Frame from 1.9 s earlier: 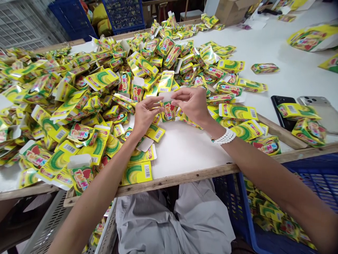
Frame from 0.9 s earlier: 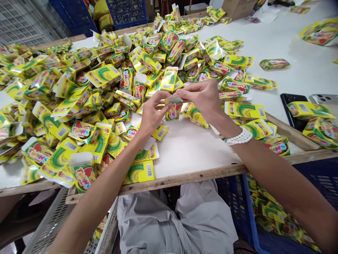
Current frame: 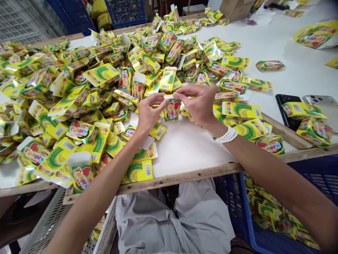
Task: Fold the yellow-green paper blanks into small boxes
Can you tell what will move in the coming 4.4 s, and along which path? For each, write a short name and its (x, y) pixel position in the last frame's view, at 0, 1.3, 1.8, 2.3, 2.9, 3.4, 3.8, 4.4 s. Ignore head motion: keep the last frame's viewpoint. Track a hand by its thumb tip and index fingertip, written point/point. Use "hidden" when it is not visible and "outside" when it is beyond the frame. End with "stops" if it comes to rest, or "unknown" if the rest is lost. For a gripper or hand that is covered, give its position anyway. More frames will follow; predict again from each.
yellow-green paper box: (172, 107) (172, 112) (178, 93) hidden hidden hidden hidden hidden
yellow-green paper box: hidden hidden hidden (176, 101) (177, 106) (178, 101) (172, 113) (174, 97)
left hand: (172, 99)/(168, 98) (173, 105)/(169, 102) (163, 93)/(162, 91) (164, 114)/(169, 105) (162, 115)/(172, 103) (171, 106)/(175, 87) (171, 101)/(171, 94) (172, 99)/(167, 81)
right hand: (172, 93)/(173, 95) (172, 105)/(173, 97) (177, 96)/(182, 96) (182, 97)/(179, 90) (182, 112)/(170, 102) (174, 100)/(173, 92) (168, 100)/(172, 92) (176, 89)/(180, 83)

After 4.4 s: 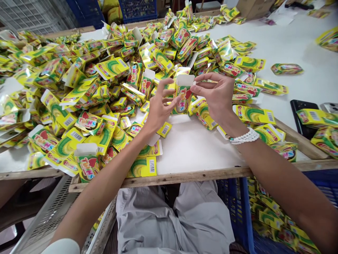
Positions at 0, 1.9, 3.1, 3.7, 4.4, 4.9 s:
yellow-green paper box: (183, 95) (183, 106) (183, 109) hidden hidden hidden
yellow-green paper box: hidden hidden hidden (190, 102) (179, 96) (183, 89)
left hand: (182, 96)/(178, 77) (180, 104)/(180, 90) (184, 99)/(180, 101) (166, 104)/(166, 91) (173, 104)/(173, 96) (173, 85)/(175, 87)
right hand: (187, 87)/(191, 81) (183, 90)/(184, 91) unknown

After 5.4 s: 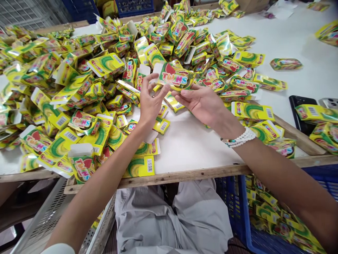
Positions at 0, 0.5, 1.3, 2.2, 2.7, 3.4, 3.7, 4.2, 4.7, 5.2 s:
yellow-green paper box: (174, 75) (176, 88) (174, 98) (180, 108) (180, 111) (182, 105) (179, 98) stops
left hand: (175, 86)/(167, 73) (178, 88)/(166, 73) (171, 92)/(170, 87) (180, 101)/(181, 91) (183, 96)/(179, 97) (179, 90)/(178, 84) (179, 95)/(179, 85) (177, 90)/(181, 84) (175, 88)/(181, 84) (172, 90)/(177, 82)
right hand: (174, 89)/(175, 88) (180, 85)/(184, 77) (177, 98)/(178, 87) (178, 94)/(181, 90) (177, 98)/(180, 95) (178, 91)/(182, 91) (178, 88)/(179, 85) (176, 88)/(180, 82) (178, 88)/(181, 85) (182, 89)/(176, 87)

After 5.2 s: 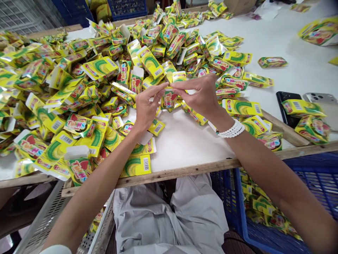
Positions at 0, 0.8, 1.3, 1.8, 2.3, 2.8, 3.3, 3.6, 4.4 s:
yellow-green paper box: hidden hidden hidden (173, 104) (170, 102) (167, 101) (166, 86) (169, 85) (175, 100)
left hand: (165, 90)/(169, 83) (166, 91)/(169, 88) (172, 95)/(177, 89) (174, 108)/(176, 98) (172, 111)/(170, 97) (171, 100)/(170, 88) unknown
right hand: (174, 89)/(168, 87) (172, 93)/(164, 88) (173, 98)/(177, 98) (243, 30)/(213, 32) (172, 110)/(165, 98) (166, 111)/(162, 100) (165, 87)/(170, 86) (165, 92)/(172, 75) (176, 78)/(176, 79)

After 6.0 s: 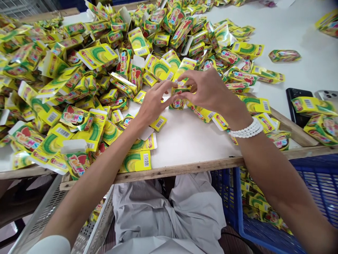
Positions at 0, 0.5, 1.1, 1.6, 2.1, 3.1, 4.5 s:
yellow-green paper box: (201, 111) (201, 111) (205, 115) (197, 100) (185, 97) (176, 95) (172, 98)
left hand: (181, 94)/(178, 89) (165, 95)/(162, 83) (166, 104)/(168, 101) (174, 100)/(178, 95) (185, 94)/(182, 81) (179, 93)/(176, 89) (176, 91)/(166, 95)
right hand: (178, 96)/(180, 93) (214, 55)/(216, 31) (182, 104)/(171, 98) (191, 88)/(186, 87) (179, 80)/(188, 64) (179, 73)/(180, 66) (174, 96)/(176, 88)

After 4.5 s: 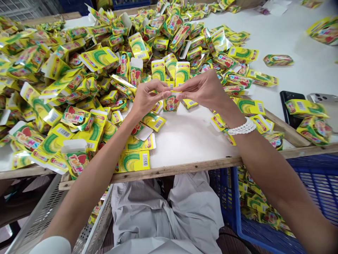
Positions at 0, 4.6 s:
left hand: (175, 93)/(165, 96) (176, 96)/(173, 92)

